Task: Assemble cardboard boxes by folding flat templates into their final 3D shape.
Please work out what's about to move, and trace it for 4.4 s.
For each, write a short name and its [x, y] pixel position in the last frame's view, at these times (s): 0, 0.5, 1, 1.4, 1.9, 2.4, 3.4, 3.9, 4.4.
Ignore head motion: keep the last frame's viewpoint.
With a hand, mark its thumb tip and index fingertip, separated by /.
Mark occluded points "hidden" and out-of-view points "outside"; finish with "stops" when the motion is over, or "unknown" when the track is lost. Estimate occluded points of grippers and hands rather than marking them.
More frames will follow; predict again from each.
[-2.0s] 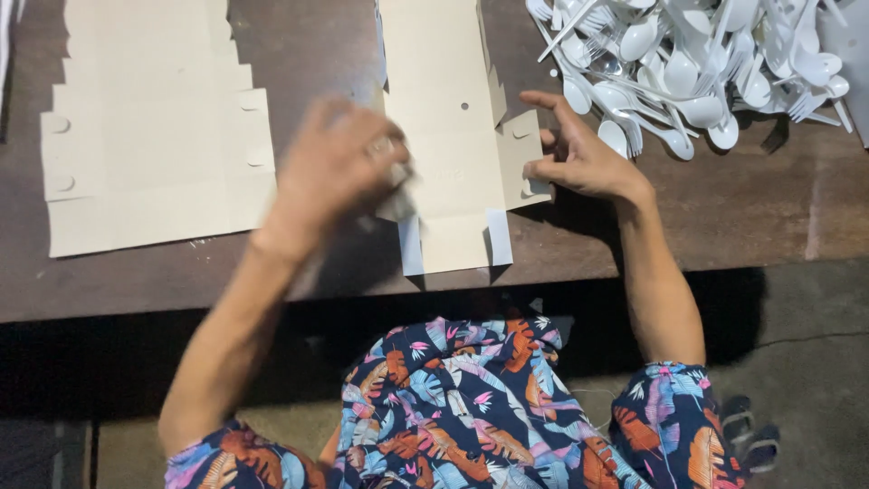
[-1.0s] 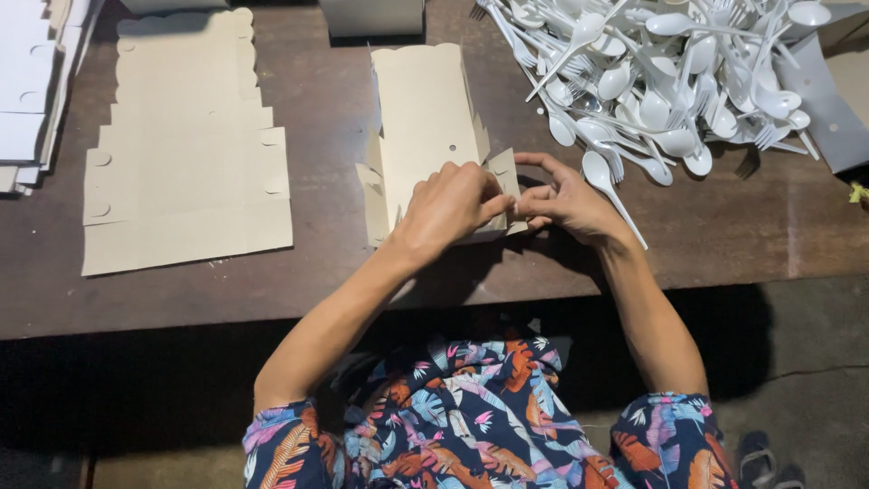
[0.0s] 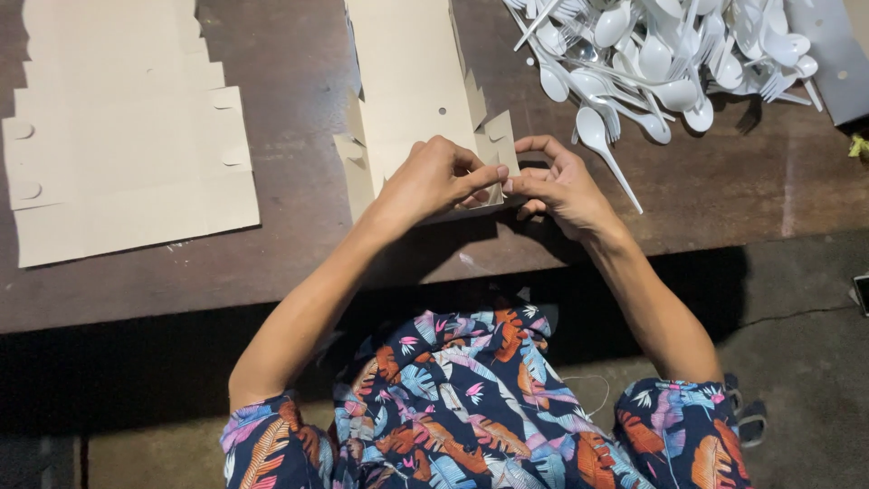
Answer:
left hand: [506, 171]/[487, 187] [504, 173]/[486, 191] [507, 177]/[492, 198] [508, 179]/[492, 198] [507, 181]/[493, 198] [502, 200]/[493, 203] [491, 202]/[498, 184] [497, 197]/[496, 177] [494, 199]/[489, 169]
right hand: [508, 188]/[517, 151] [506, 192]/[515, 158] [501, 193]/[513, 160] [502, 193]/[514, 162] [515, 186]/[511, 165] [524, 201]/[517, 172] [517, 199]/[513, 172] [511, 182]/[509, 173] [491, 185]/[501, 184]

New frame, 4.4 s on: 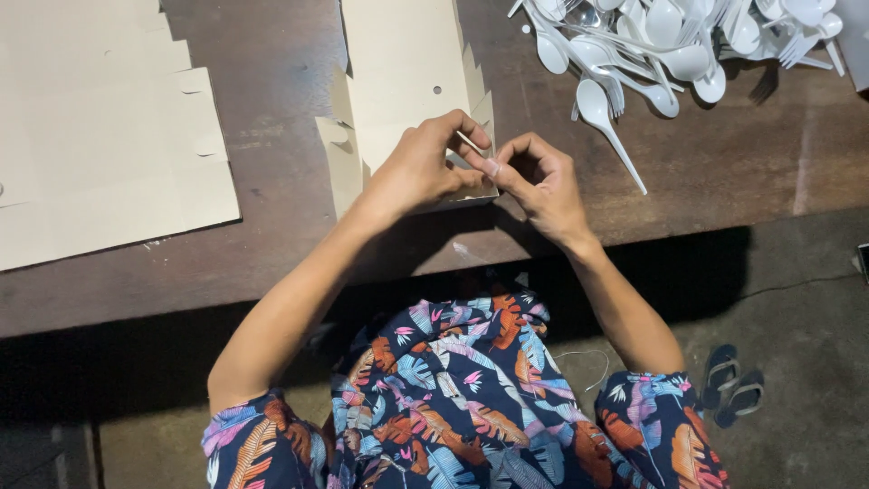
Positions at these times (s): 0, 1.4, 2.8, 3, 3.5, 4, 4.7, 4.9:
beige cardboard box template with round hole: [411, 91] [373, 98] [385, 91] [390, 90] [392, 89] [390, 86] stops
left hand: [488, 179]/[483, 146] [291, 160]/[288, 186] [346, 175]/[358, 181] [348, 176]/[361, 182] [353, 175]/[360, 186] stops
right hand: [485, 164]/[496, 163] [429, 206]/[433, 148] [357, 180]/[346, 144] [365, 180]/[353, 149] stops

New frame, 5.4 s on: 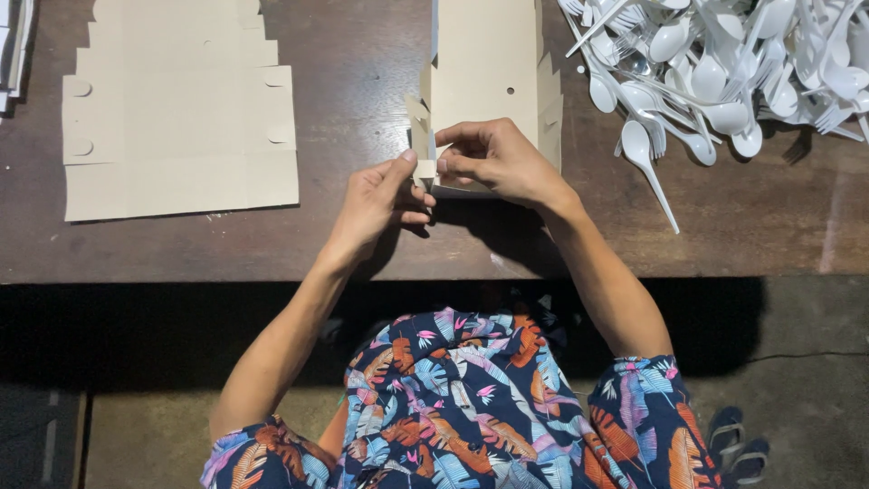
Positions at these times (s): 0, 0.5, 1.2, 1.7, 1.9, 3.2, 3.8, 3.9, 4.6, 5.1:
left hand: [417, 150]/[426, 184] [446, 175]/[412, 156] [438, 176]/[420, 140] [447, 177]/[424, 146] [447, 170]/[425, 147] [440, 49]/[438, 73] [447, 34]/[425, 51] [436, 39]/[427, 50] [439, 56]/[409, 11] [443, 60]/[413, 26]
right hand: [444, 166]/[434, 145] [448, 172]/[441, 128] [452, 175]/[445, 131] [445, 172]/[449, 124] [442, 171]/[447, 122] [541, 43]/[535, 67] [524, 37]/[533, 61] [538, 48]/[535, 65] [538, 63]/[556, 31] [528, 58]/[537, 61]

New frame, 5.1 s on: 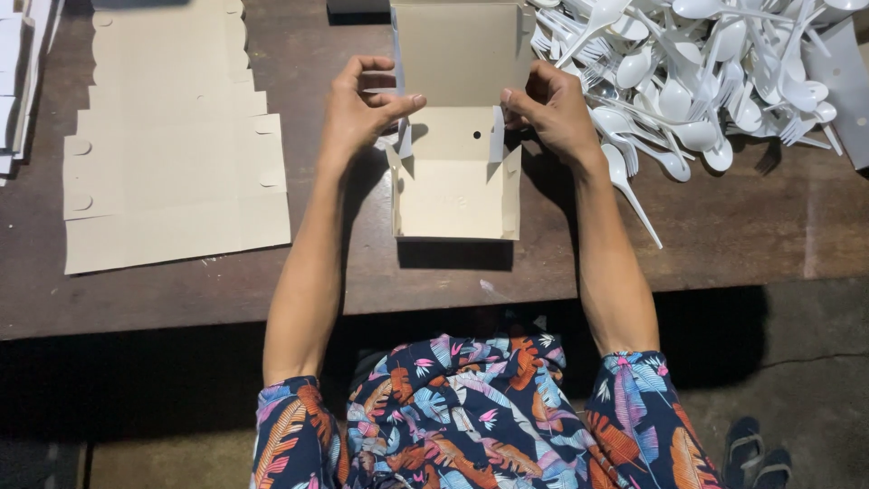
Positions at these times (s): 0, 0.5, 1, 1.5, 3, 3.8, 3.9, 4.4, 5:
left hand: [422, 99]/[392, 70] [421, 146]/[412, 96] [478, 220]/[471, 215] [503, 153]/[496, 175] [524, 163]/[513, 183] [518, 172]/[511, 169] stops
right hand: [501, 92]/[510, 94] [506, 131]/[509, 111] [497, 147]/[497, 130] [498, 124]/[522, 132] [539, 86]/[540, 100] [531, 163]/[529, 174] [525, 164]/[522, 177] [534, 169]/[525, 175] [522, 169]/[522, 177]

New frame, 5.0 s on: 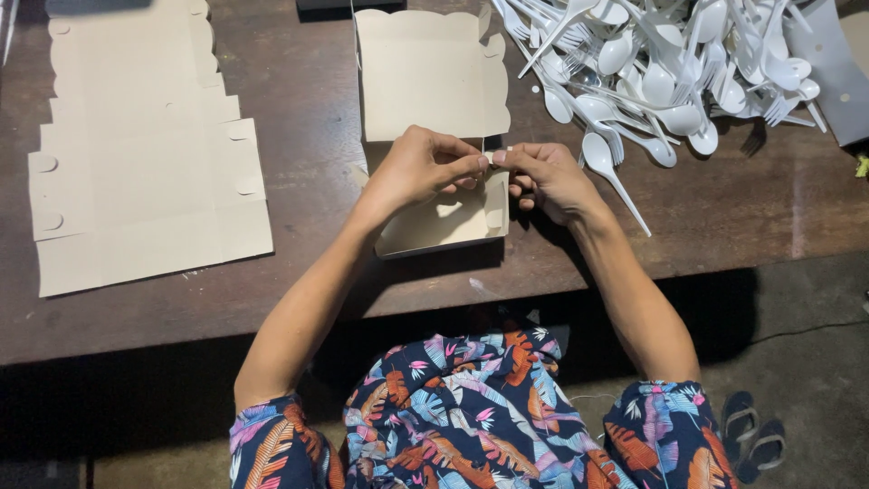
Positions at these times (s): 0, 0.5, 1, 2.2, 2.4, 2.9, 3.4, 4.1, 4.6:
beige cardboard box template with round hole: [437, 139] [438, 138] [438, 141] [433, 142] [432, 143] [424, 138] [422, 129] [432, 126] [433, 130]
left hand: [489, 166]/[482, 160] [490, 168]/[486, 159] [490, 164]/[487, 159] [487, 166]/[483, 174] [486, 169]/[480, 162] [367, 199]/[350, 188] [365, 169]/[359, 166] [362, 164]/[363, 165] [363, 150]/[367, 166]
right hand: [496, 158]/[497, 167] [491, 159]/[498, 171] [506, 158]/[501, 166] [493, 147]/[493, 157] [496, 132]/[509, 135] [402, 161]/[400, 156] [360, 139]/[371, 154] [375, 149]/[373, 149] [369, 151]/[370, 151]

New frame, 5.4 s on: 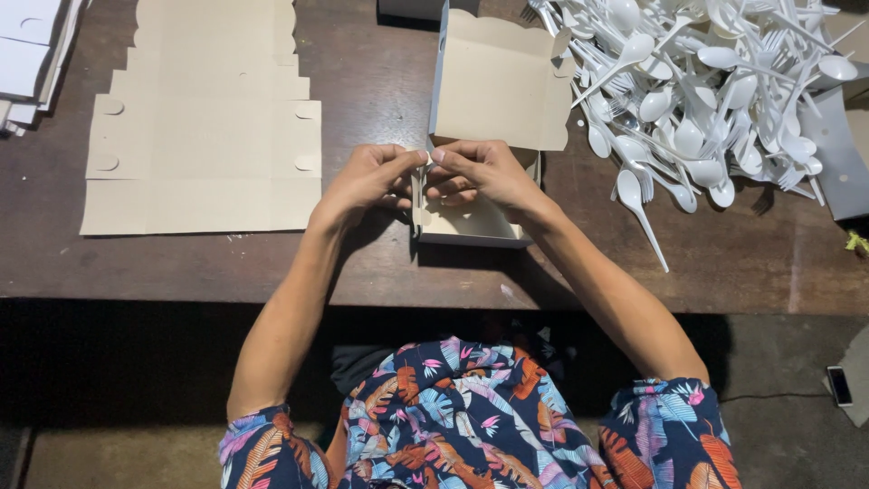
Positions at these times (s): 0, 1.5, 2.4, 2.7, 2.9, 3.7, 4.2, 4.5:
beige cardboard box template with round hole: [489, 144] [485, 148] [484, 154] [484, 151] [481, 150] [467, 144] [466, 140] [469, 146]
left hand: [430, 154]/[422, 171] [413, 140]/[405, 159] [430, 155]/[411, 167] [430, 156]/[395, 145] [426, 163]/[407, 150] [406, 169]/[393, 146] [420, 85]/[385, 70] [430, 53]/[417, 34]
right hand: [429, 154]/[426, 156] [426, 162]/[425, 168] [431, 167]/[426, 176] [431, 165]/[422, 175] [421, 169]/[411, 183] [543, 89]/[549, 80] [538, 68]/[541, 53] [538, 78]/[543, 62]

